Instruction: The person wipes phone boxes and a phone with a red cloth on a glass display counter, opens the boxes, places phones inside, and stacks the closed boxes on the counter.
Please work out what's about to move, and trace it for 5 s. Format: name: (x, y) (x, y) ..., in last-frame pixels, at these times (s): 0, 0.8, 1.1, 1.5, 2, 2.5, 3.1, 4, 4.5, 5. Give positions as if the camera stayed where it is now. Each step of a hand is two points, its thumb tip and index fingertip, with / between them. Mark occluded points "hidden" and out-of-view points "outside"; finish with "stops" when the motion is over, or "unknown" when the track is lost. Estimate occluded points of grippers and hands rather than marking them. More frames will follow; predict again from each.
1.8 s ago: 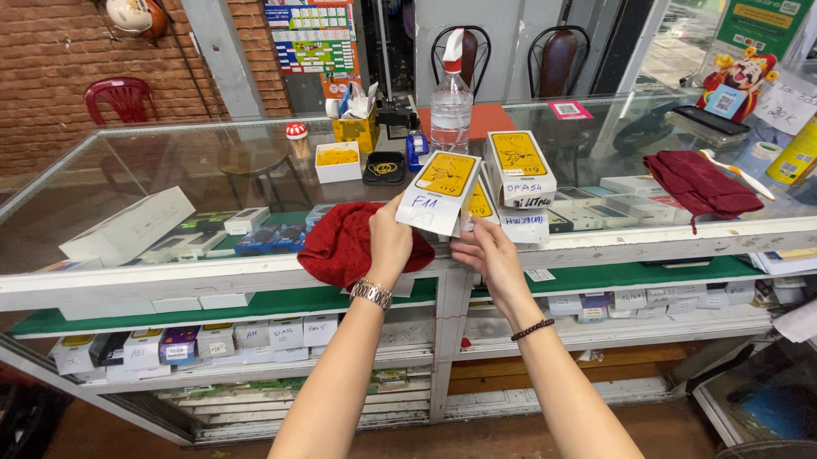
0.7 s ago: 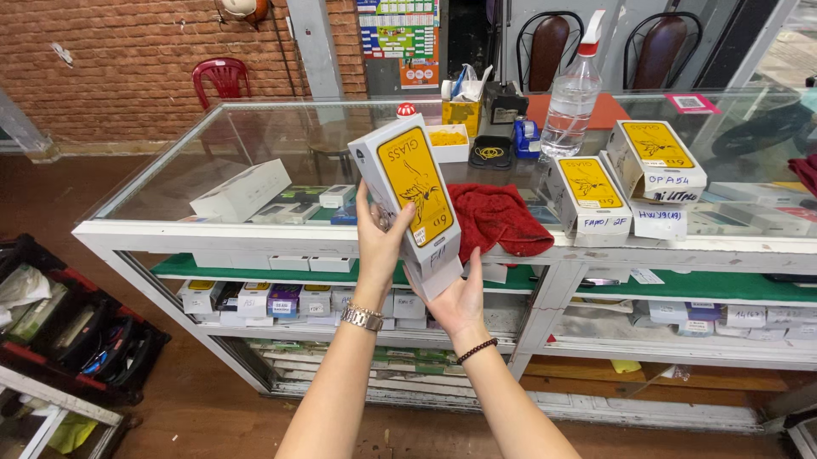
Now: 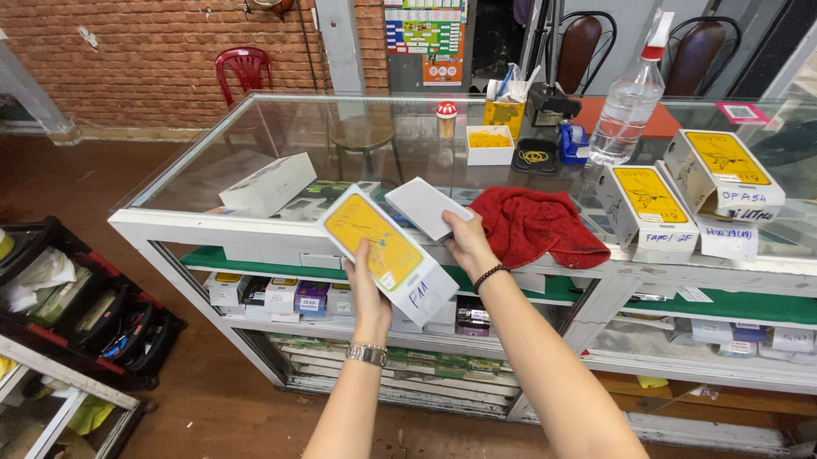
yellow and white box labeled F11: (383, 252) (499, 340) (513, 307) (515, 320) (501, 268) (495, 291) (465, 283) (431, 289) (408, 301) (417, 279)
red towel cloth: (539, 227) (497, 270) (571, 252) (574, 273) (587, 286) (567, 278) (549, 317) (504, 296) (491, 335) (557, 208)
left hand: (364, 246)/(360, 245) (472, 280)/(475, 273) (513, 325)/(487, 291) (510, 325)/(490, 293) (494, 261)/(469, 253) (488, 278)/(459, 279) (444, 271)/(468, 264) (394, 293)/(412, 274) (376, 314)/(412, 282) (365, 274)/(396, 260)
right hand: (444, 210)/(445, 203) (504, 300)/(501, 265) (556, 256)/(557, 241) (561, 270)/(562, 240) (574, 290)/(588, 261) (550, 299)/(554, 264) (520, 326)/(533, 287) (513, 302)/(516, 273) (494, 341)/(492, 310) (489, 221)/(502, 193)

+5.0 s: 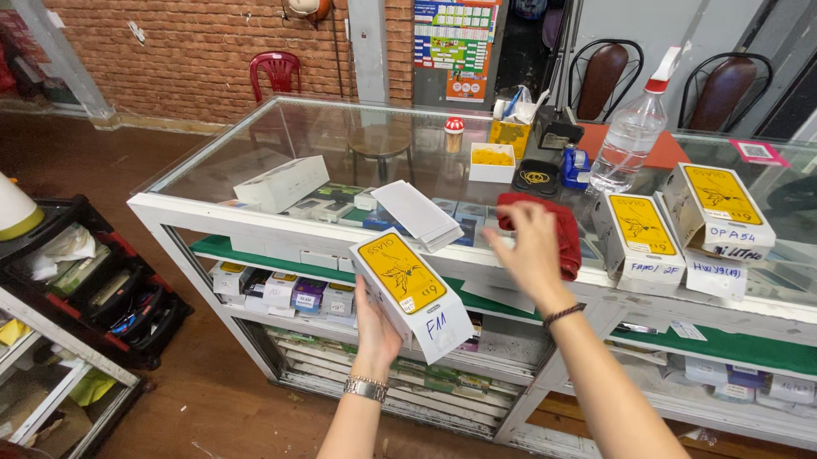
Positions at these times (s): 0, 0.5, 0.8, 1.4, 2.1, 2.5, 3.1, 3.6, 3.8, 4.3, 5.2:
yellow and white box labeled F11: (408, 287) (349, 214) (359, 203) stops
red towel cloth: (546, 229) (539, 228) (539, 228) (539, 228) (539, 228) (539, 228) (456, 304) (478, 298) (507, 295) (535, 225) (539, 231)
stack of white screen protector sleeves: (416, 214) (409, 211) (421, 213) (448, 239) (479, 291) (466, 302) (468, 349) (467, 327) (473, 313) (458, 327) (473, 312)
left hand: (359, 277)/(392, 267) (327, 194)/(324, 205) (336, 179)/(314, 178) (452, 229)/(464, 233) (494, 291)/(477, 270) (443, 279)/(465, 281) (458, 306)/(479, 306) (484, 338)/(465, 315) (478, 329)/(456, 316) (426, 303)/(451, 307) (453, 321)/(471, 315)
right hand: (484, 237)/(499, 211) (416, 255)/(431, 201) (431, 251)/(442, 212) (457, 279)/(482, 243) (507, 318)/(492, 302) (527, 236)/(554, 200) (468, 314)/(477, 281) (492, 285)/(500, 267) (514, 279)/(519, 266) (523, 203)/(558, 174) (502, 306)/(509, 299)

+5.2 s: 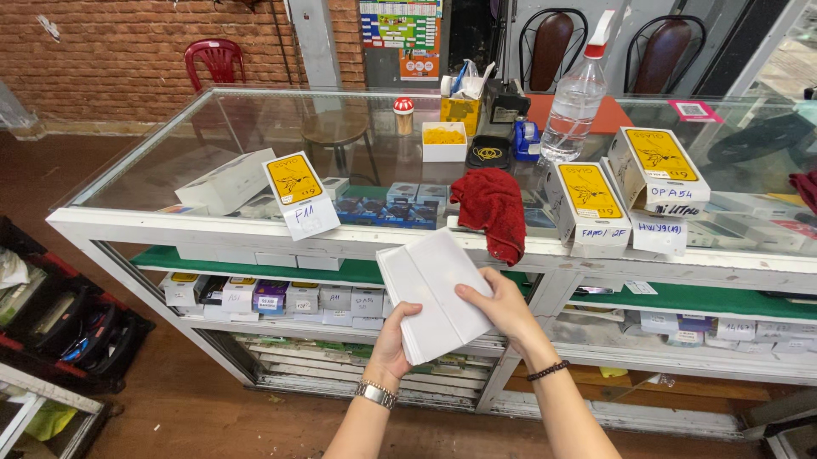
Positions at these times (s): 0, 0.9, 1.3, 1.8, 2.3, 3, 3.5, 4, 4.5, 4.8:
stack of white screen protector sleeves: (434, 293) (443, 297) (445, 299) (452, 295) (443, 299) (439, 296) (426, 302) (421, 300) (423, 266) (431, 184)
left hand: (417, 304)/(435, 296) (414, 297)/(429, 296) (407, 295)/(426, 293) (403, 295)/(418, 294) (409, 302)/(412, 292) (395, 293)/(405, 288) (401, 296)/(405, 290) (373, 285)/(393, 282) (388, 253)/(386, 245) (409, 178)/(408, 192)
right hand: (462, 284)/(470, 276) (478, 301)/(475, 290) (480, 304)/(477, 294) (489, 293)/(487, 281) (474, 306)/(470, 293) (475, 303)/(467, 295) (461, 310)/(453, 302) (451, 309)/(441, 300) (442, 271)/(444, 252) (425, 194)/(438, 169)

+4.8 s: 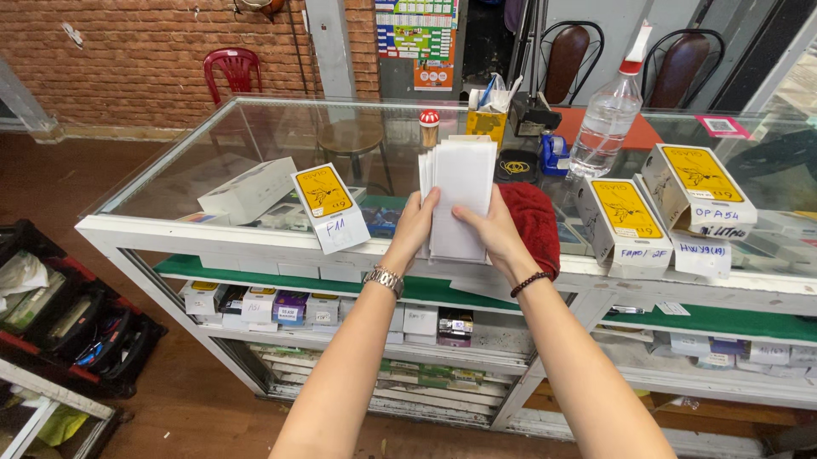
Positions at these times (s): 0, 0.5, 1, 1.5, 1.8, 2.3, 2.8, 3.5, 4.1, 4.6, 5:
yellow and white box labeled F11: (328, 204) (328, 204) (328, 204) (328, 204) (364, 203) (415, 221) (419, 215) (425, 228) (450, 282) (492, 364) (490, 346)
stack of white screen protector sleeves: (458, 199) (450, 201) (443, 206) (426, 266) (420, 273) (441, 284) (442, 272) hidden hidden hidden hidden
left hand: (436, 192)/(433, 206) (439, 205)/(436, 183) (436, 203)/(436, 188) (333, 248)/(334, 209) (376, 213)/(377, 208) (420, 246)/(423, 237) (430, 238)/(429, 234) (421, 257)/(412, 228) (465, 344)/(422, 294) (499, 419)/(464, 365) (461, 352)/(462, 321)
right hand: (454, 209)/(466, 184) (460, 216)/(477, 185) (449, 224)/(454, 210) (434, 271)/(431, 265) (424, 282)/(432, 267) (439, 267)/(469, 246) (415, 331)/(448, 295) (484, 239)/(472, 233) (484, 306)/(482, 288) (516, 386)/(512, 371) (501, 340)/(509, 333)

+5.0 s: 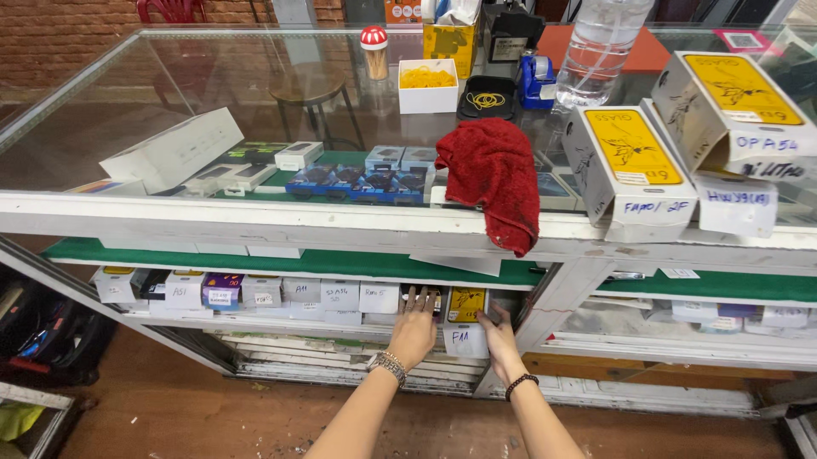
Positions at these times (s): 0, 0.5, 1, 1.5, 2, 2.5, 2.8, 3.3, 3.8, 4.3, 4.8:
yellow and white box labeled F11pro/2F: (628, 166) (628, 166) (628, 166) (628, 166) (623, 172) (561, 221) (483, 223) (370, 185) (276, 167) (277, 176) (356, 228)
stack of cream screen protector sleeves: hidden hidden hidden hidden hidden hidden hidden hidden (361, 217) (332, 170) (292, 183)
left hand: (433, 326)/(433, 291) (424, 313)/(433, 291) (467, 301)/(459, 305) (581, 215)/(569, 223) (587, 175)/(585, 187) (520, 177)/(511, 175) (475, 205)/(448, 157) (348, 185)/(304, 132) (234, 166)/(260, 168) (238, 166)/(280, 161) (330, 207)/(334, 198)
right hand: (478, 310)/(489, 300) (475, 298)/(477, 294) (468, 305)/(462, 296) (580, 271)/(562, 271) (635, 240)/(638, 213) (602, 264)/(593, 227) (501, 257)/(478, 237) (414, 254)/(403, 238) (434, 211)/(433, 203) (389, 176)/(435, 141) (504, 185)/(516, 157)

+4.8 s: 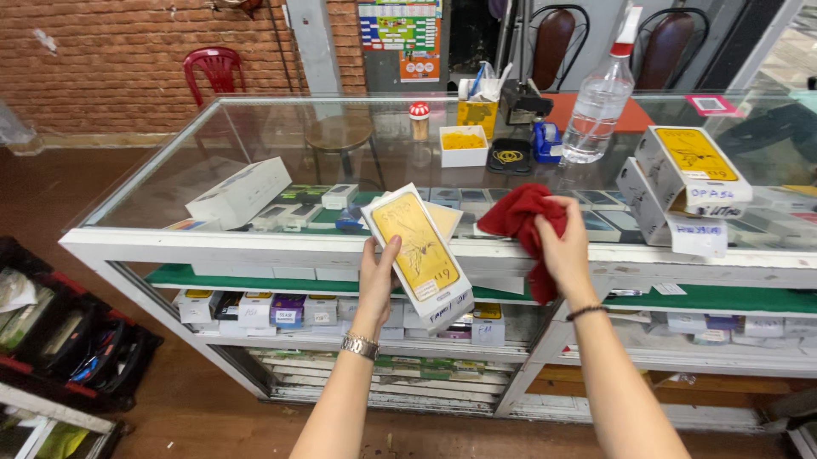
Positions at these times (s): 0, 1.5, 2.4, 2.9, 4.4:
red towel cloth: (526, 227) (515, 349) (463, 332) (424, 251) (505, 216)
yellow and white box labeled F11pro/2F: (417, 255) (407, 289) (353, 323) (428, 343) (573, 206)
left hand: (396, 240)/(392, 233) (371, 282)/(359, 272) (318, 317)/(347, 303) (398, 307)/(426, 305) (355, 218)/(349, 206)
right hand: (528, 222)/(536, 201) (526, 312)/(517, 301) (459, 325)/(466, 308) (449, 253)/(442, 251) (430, 222)/(445, 178)

